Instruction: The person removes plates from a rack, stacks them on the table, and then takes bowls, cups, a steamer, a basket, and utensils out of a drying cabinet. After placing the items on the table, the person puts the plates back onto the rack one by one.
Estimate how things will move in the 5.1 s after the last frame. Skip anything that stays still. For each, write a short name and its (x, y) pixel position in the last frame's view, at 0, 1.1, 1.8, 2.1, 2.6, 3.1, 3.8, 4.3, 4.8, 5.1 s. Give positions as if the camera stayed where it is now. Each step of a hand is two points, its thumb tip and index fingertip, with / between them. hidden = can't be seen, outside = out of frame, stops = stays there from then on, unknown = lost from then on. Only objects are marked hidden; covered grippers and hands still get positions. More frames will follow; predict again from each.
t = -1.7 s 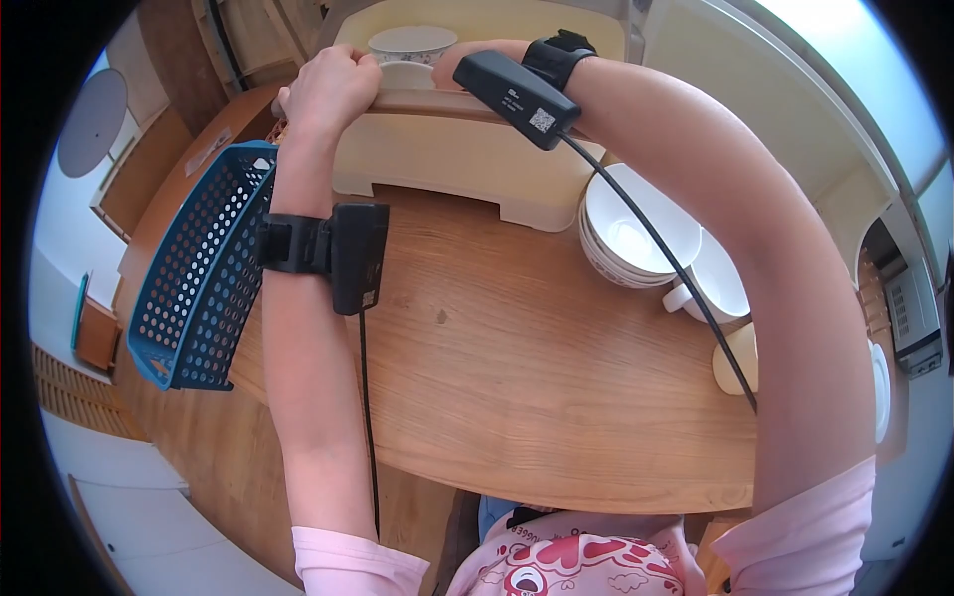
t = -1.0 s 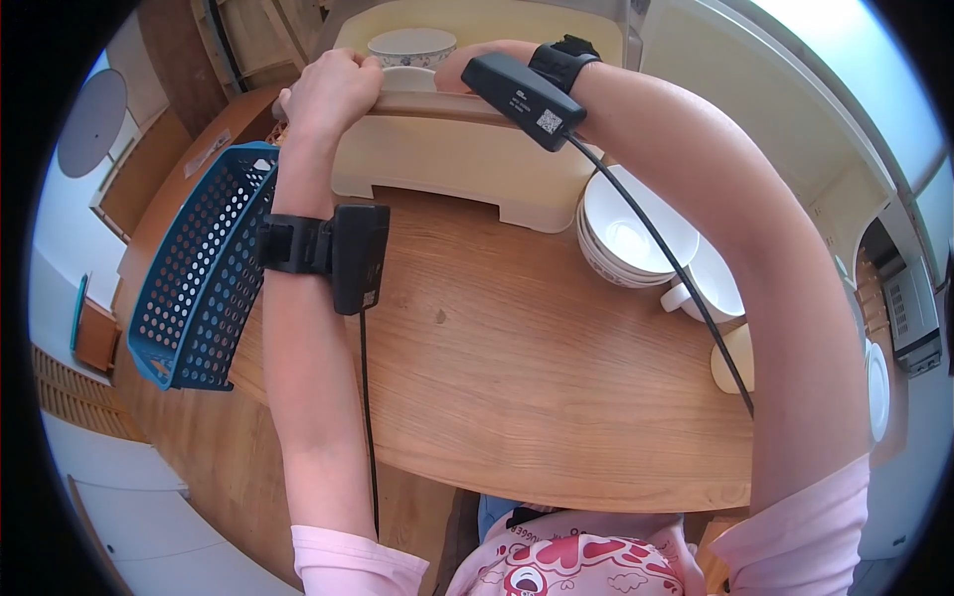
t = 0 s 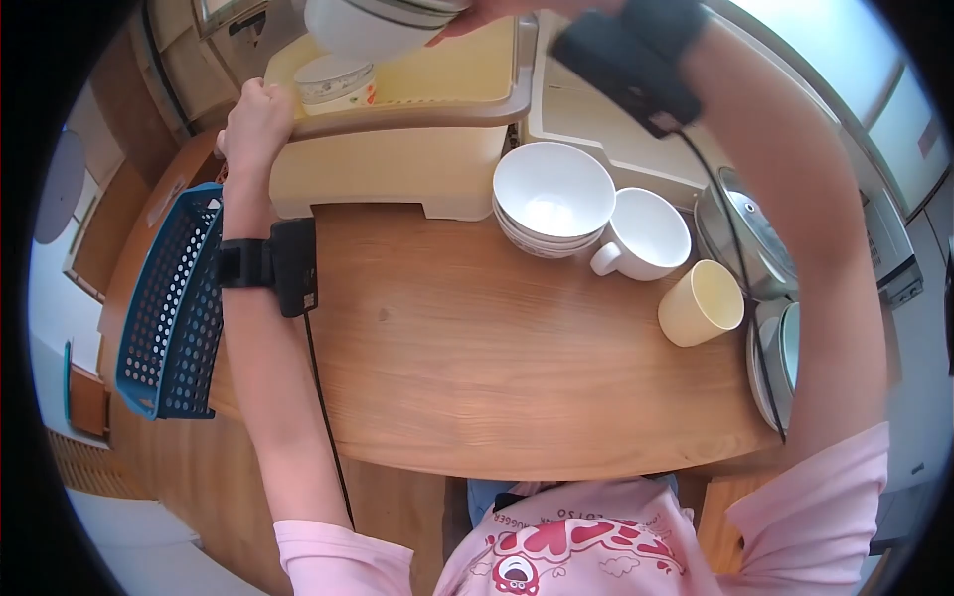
stack of thick-rimmed white bowls: (380, 24) (626, 332) (648, 335) (653, 332) (656, 330) (643, 326) stops
left hand: (271, 84)/(258, 80) (277, 91)/(272, 95) (279, 91)/(276, 96) (279, 91)/(275, 98) (280, 90)/(275, 98) (280, 92)/(276, 101) (281, 91)/(276, 94) (283, 90)/(281, 100) (286, 93)/(284, 101) (295, 89)/(280, 96)
right hand: (439, 8)/(437, 2) (640, 287)/(616, 280) (666, 289)/(620, 274) (675, 289)/(642, 278) (670, 294)/(648, 278) (646, 231)/(658, 218) (452, 140)/(454, 119) (358, 57)/(378, 58) (354, 76)/(366, 79) (362, 86)/(354, 85)

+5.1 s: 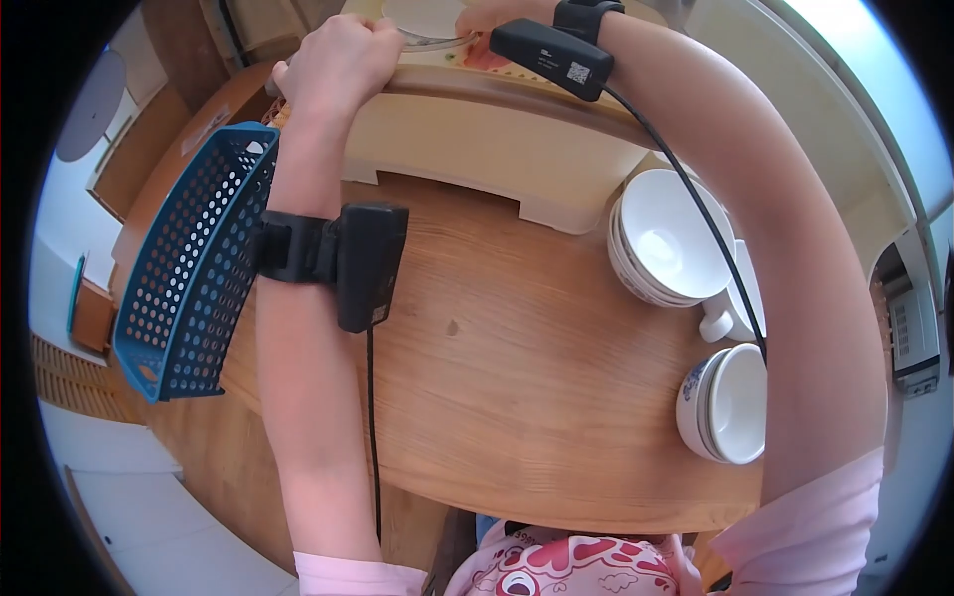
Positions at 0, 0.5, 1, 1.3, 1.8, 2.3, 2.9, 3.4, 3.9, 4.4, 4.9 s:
stack of floral-patterned bowls: (432, 31) (431, 30) (428, 35) (429, 34) (428, 34) (428, 34) outside (792, 243) (825, 499) (797, 509) (782, 504)
left hand: (387, 27)/(363, 33) (377, 29)/(371, 36) (376, 29)/(363, 33) (369, 27)/(347, 21) (375, 31)/(364, 37) (382, 28)/(361, 47) (363, 30)/(338, 15) (362, 30)/(357, 24) (361, 30)/(355, 32) outside (819, 75)/(811, 51)
right hand: (461, 44)/(450, 41) (451, 30)/(455, 55) (457, 50)/(456, 66) (452, 44)/(463, 59) (455, 46)/(460, 57) (455, 51)/(459, 53) outside (820, 386)/(792, 324) (833, 451)/(811, 407) (804, 474)/(791, 447) (799, 466)/(787, 442)

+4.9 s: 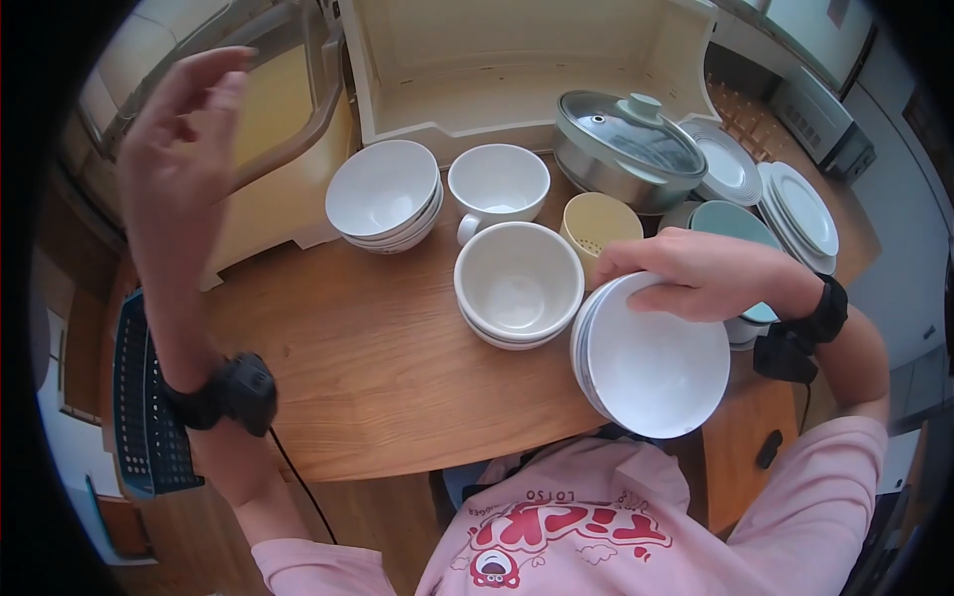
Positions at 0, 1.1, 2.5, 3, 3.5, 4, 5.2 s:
stack of thick-rimmed white bowls: (519, 285) (484, 275) (490, 267) (492, 295) stops
stack of floral-patterned bowls: (651, 355) (628, 318) (631, 300) (623, 316) stops
cream dish cabinet with brown rim: (268, 156) (268, 156) (268, 156) (268, 156) (229, 173) (232, 169) (242, 158)
left hand: (230, 81)/(243, 57) (494, 360)/(484, 339) (527, 351)/(506, 323) (411, 229)/(401, 194) (229, 236)/(219, 235) (263, 252)/(244, 228) (283, 261)/(271, 242)
right hand: (643, 303)/(607, 287) (605, 275)/(571, 260) (623, 239)/(616, 229) (519, 212)/(509, 187) (279, 182)/(270, 154) (275, 168)/(281, 146) (290, 139)/(284, 129)

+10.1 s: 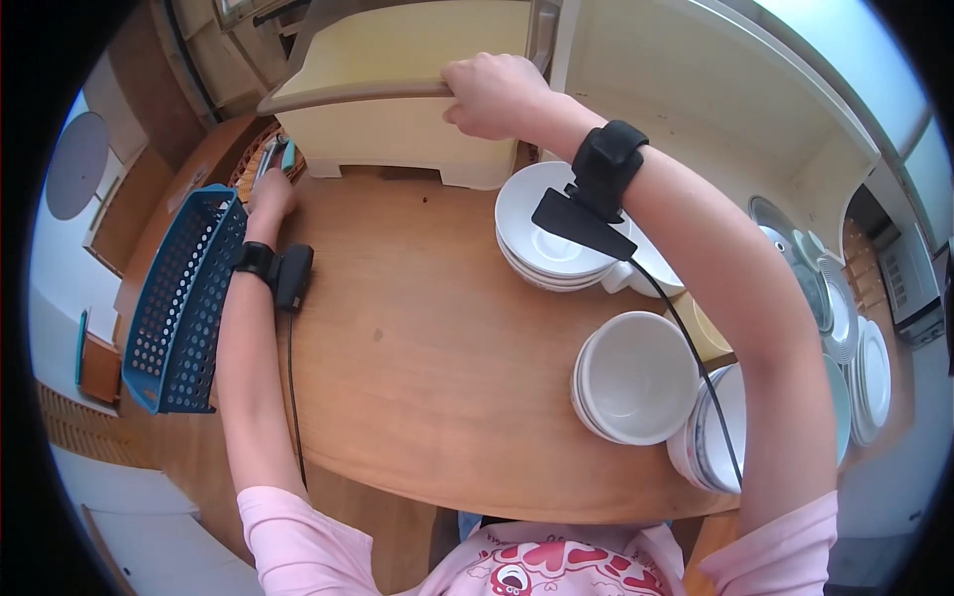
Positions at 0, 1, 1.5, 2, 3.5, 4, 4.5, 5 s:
oval wicker basket: (270, 158) (247, 144) (256, 87) (225, 81) (426, 308) (477, 336) (524, 227) (552, 126)
steel garlic press and teal peeler: (274, 155) (252, 133) (244, 91) (213, 82) (390, 300) (364, 277) (165, 218) (394, 265)
left hand: (280, 185)/(279, 181) (241, 148)/(239, 149) (230, 116)/(224, 121) (189, 133)/(183, 142) (373, 308)/(304, 200) (336, 301)/(315, 204) (197, 221)/(184, 202) (393, 257)/(400, 227)
right hand: (462, 112)/(470, 98) (476, 110)/(470, 109) (463, 113)/(470, 98) (453, 115)/(467, 92) (514, 219)/(491, 225) (534, 227)/(500, 227) (614, 155)/(584, 156) (694, 122)/(648, 119)

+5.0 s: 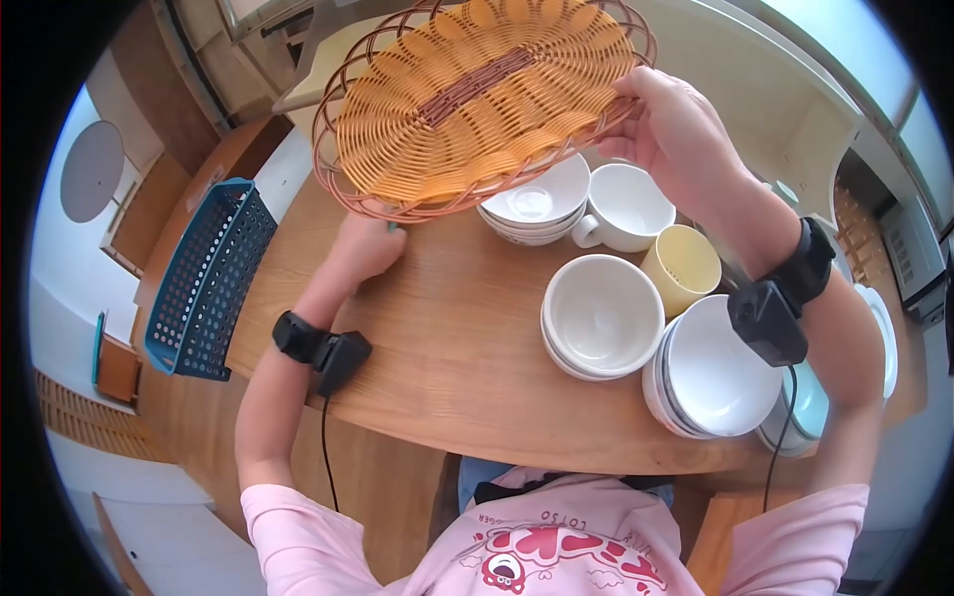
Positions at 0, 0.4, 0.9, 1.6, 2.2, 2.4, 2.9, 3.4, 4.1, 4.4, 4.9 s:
oval wicker basket: (480, 89) (470, 109) (443, 157) (460, 162) (473, 155) (477, 152) (482, 143) (491, 132) (295, 99) (213, 128) (239, 136)
steel garlic press and teal peeler: (394, 226) (422, 274) hidden hidden (422, 278) stops
left hand: (395, 228)/(402, 203) (456, 212)/(462, 179) (406, 244)/(408, 214) (387, 216)/(394, 195) (380, 176)/(394, 165) (380, 167)/(397, 162) (354, 142)/(383, 155) (315, 132)/(377, 136) (229, 164)/(248, 146) (175, 182)/(187, 176) (202, 154)/(212, 160)
right hand: (625, 81)/(590, 85) (608, 88)/(583, 97) (588, 114)/(559, 127) (595, 117)/(570, 133) (606, 116)/(578, 129) (609, 113)/(581, 128) (613, 105)/(590, 118) (619, 100)/(597, 114) (571, 54)/(555, 77) (515, 114)/(521, 86) (473, 107)/(460, 65)

